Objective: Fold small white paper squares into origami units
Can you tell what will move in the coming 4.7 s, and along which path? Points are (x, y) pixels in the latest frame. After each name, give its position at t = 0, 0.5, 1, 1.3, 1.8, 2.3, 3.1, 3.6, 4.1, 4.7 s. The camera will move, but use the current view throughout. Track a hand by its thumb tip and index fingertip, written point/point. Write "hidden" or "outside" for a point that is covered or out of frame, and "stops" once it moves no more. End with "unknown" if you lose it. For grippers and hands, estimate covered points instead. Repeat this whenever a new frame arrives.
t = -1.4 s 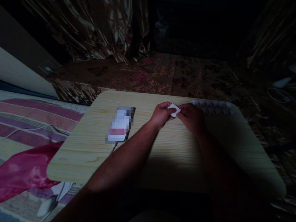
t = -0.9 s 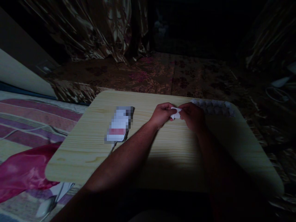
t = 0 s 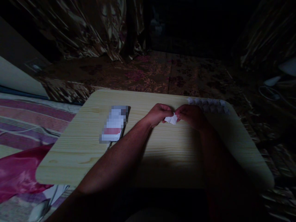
small white folded paper: (172, 119) (174, 121) (173, 121) (174, 121) (173, 122) (173, 124) (174, 124) (175, 124) (175, 124) (175, 117)
left hand: (174, 115)/(171, 117) (174, 118)/(174, 118) (174, 119)/(174, 119) (174, 119)/(174, 119) (174, 120)/(174, 120) (173, 121)/(174, 121) (174, 122)/(175, 122) (175, 122)/(174, 122) (176, 121)/(175, 122) (180, 118)/(176, 117)

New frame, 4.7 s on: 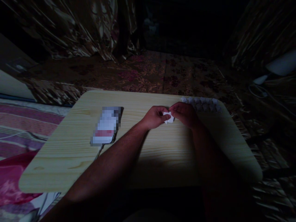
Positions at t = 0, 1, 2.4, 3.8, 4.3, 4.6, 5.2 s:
small white folded paper: (169, 117) (168, 117) (168, 105) (168, 106) (168, 106) (167, 105) (165, 105)
left hand: (173, 117)/(169, 117) (171, 117)/(169, 117) (170, 112)/(165, 114) (169, 114)/(165, 115) (170, 114)/(166, 115) (169, 113)/(165, 114) (168, 112)/(165, 111)

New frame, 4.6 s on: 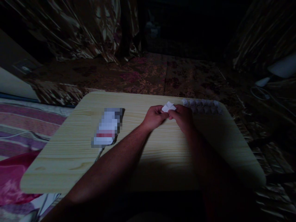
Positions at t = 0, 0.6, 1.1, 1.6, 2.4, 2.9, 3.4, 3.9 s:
left hand: (170, 115)/(166, 116) (169, 113)/(166, 113) (166, 109)/(163, 111) (167, 108)/(164, 109) (168, 112)/(167, 114) stops

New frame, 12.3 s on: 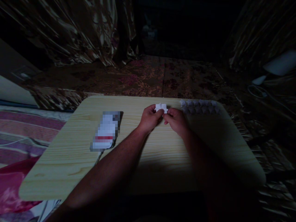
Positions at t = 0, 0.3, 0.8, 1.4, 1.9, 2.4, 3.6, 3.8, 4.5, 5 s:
small white folded paper: (161, 109) (162, 108) (162, 108) (164, 108) (165, 108) (164, 110) (164, 114) stops
left hand: (165, 111)/(163, 111) (165, 111)/(163, 111) (163, 108)/(159, 108) (164, 108)/(162, 106) (166, 112)/(166, 109) (162, 112)/(161, 100) (164, 112)/(164, 109) stops
right hand: (164, 116)/(165, 118) (164, 115)/(166, 117) (164, 113)/(167, 110) (166, 111)/(166, 112) (166, 108)/(166, 109) (167, 113)/(165, 110) (166, 111)/(165, 111) (167, 111)/(165, 110) (167, 112)/(167, 105) (168, 110)/(168, 107)

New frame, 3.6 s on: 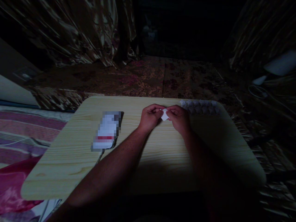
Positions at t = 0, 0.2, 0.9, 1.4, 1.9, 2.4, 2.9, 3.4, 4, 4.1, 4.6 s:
right hand: (166, 111)/(166, 111) (167, 111)/(166, 111) (167, 113)/(167, 105) (168, 110)/(168, 107) stops

